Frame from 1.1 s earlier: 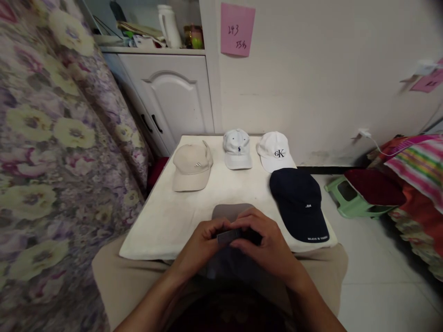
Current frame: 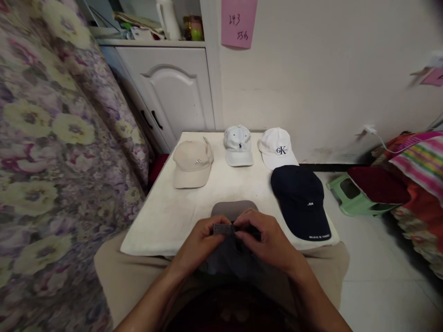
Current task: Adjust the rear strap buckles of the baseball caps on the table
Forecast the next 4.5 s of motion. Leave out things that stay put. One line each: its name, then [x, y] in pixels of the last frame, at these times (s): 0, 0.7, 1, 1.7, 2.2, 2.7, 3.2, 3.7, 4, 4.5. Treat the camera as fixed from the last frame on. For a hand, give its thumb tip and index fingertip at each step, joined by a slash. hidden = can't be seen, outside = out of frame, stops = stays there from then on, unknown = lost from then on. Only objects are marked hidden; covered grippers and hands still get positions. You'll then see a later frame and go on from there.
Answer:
left hand: [230, 234]/[230, 239] [232, 223]/[228, 232] [233, 221]/[230, 231] [235, 221]/[235, 232] [234, 221]/[230, 233] [234, 222]/[233, 232] [236, 226]/[234, 235] [236, 224]/[232, 234] [235, 224]/[237, 233] [234, 224]/[233, 230]
right hand: [239, 235]/[235, 231] [239, 226]/[230, 225] [241, 221]/[233, 222] [244, 221]/[239, 223] [242, 223]/[234, 222] [242, 224]/[236, 217] [242, 224]/[237, 224] [244, 222]/[234, 218] [244, 216]/[243, 215] [240, 227]/[239, 217]

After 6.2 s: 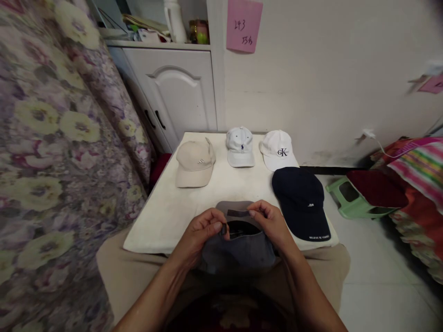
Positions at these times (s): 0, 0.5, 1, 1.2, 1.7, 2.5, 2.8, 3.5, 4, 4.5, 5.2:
grey baseball cap with Always lettering: [239, 245] [237, 252] [239, 268] [236, 286] [232, 239] [236, 214] [235, 213] [232, 213] [235, 215] [232, 210] [234, 210]
left hand: [223, 221]/[224, 222] [223, 230]/[222, 225] [223, 252]/[228, 231] [204, 249]/[212, 228] [218, 175]/[217, 173] [221, 171]/[228, 170] [221, 183]/[225, 177] [210, 184]/[216, 181] [212, 208]/[218, 201] [210, 222]/[213, 216] [209, 223]/[214, 218]
right hand: [249, 211]/[249, 211] [259, 235]/[254, 221] [280, 252]/[279, 246] [294, 244]/[289, 234] [268, 205]/[249, 210] [260, 185]/[256, 175] [259, 182]/[253, 179] [257, 183]/[250, 186] [258, 186]/[253, 184] [258, 187]/[253, 186] [255, 191]/[250, 190]

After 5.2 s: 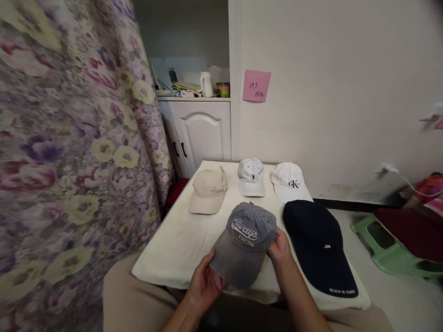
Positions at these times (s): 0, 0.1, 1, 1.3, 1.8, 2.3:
grey baseball cap with Always lettering: [244, 243] [244, 243] [210, 150] [207, 165] [206, 183] [206, 189]
left hand: [219, 254]/[224, 249] [219, 253]/[224, 249] [190, 153]/[192, 145] [193, 175]/[194, 169] [193, 195]/[193, 190] [192, 205]/[190, 202]

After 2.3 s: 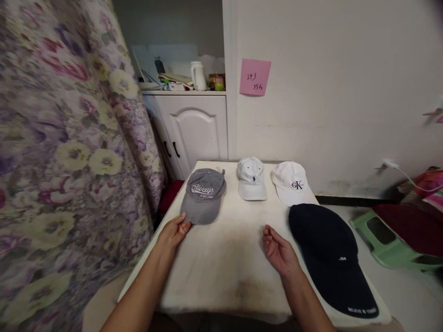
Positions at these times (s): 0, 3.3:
left hand: [188, 215]/[186, 211] [193, 233]/[191, 224]
right hand: [270, 232]/[268, 227] [276, 256]/[275, 255]

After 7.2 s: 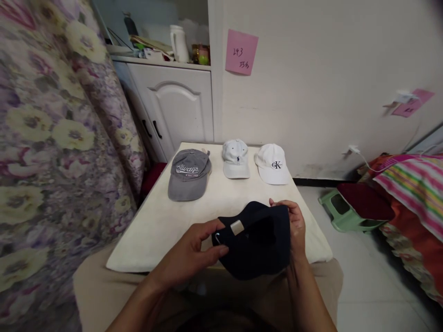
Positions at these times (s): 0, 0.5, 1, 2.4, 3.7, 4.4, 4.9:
navy baseball cap: [253, 241] [254, 250] [251, 255] [251, 256] [243, 252] stops
left hand: [231, 249]/[229, 249] [239, 251]/[244, 234] [241, 250]/[247, 223] [238, 239]/[246, 225] [241, 241]/[235, 248] [240, 236]/[239, 242] [239, 242]/[236, 249]
right hand: [278, 211]/[281, 206] [295, 224]/[294, 217] [249, 250]/[246, 238] [252, 242]/[260, 244] [247, 244]/[245, 236] [255, 229]/[253, 232] [260, 228]/[248, 227]

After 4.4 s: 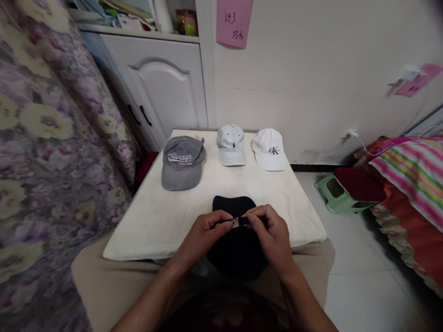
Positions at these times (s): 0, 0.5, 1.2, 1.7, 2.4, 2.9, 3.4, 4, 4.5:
navy baseball cap: [237, 240] [238, 241] [239, 234] [239, 236] [231, 218] [230, 218] [230, 218] [237, 219] [231, 222]
left hand: [234, 224]/[234, 229] [233, 230]/[231, 236] [227, 229]/[225, 236] [215, 221]/[217, 227] [202, 182]/[210, 187] [204, 191]/[210, 192] [208, 191]/[209, 189] [210, 228]/[216, 222] [214, 262]/[218, 236]
right hand: [250, 216]/[248, 219] [255, 215]/[243, 215] [259, 209]/[256, 207] [274, 254]/[259, 228] [261, 193]/[256, 190] [256, 189]/[251, 188] [254, 190]/[250, 189] [261, 184]/[251, 182] [257, 188]/[252, 184]

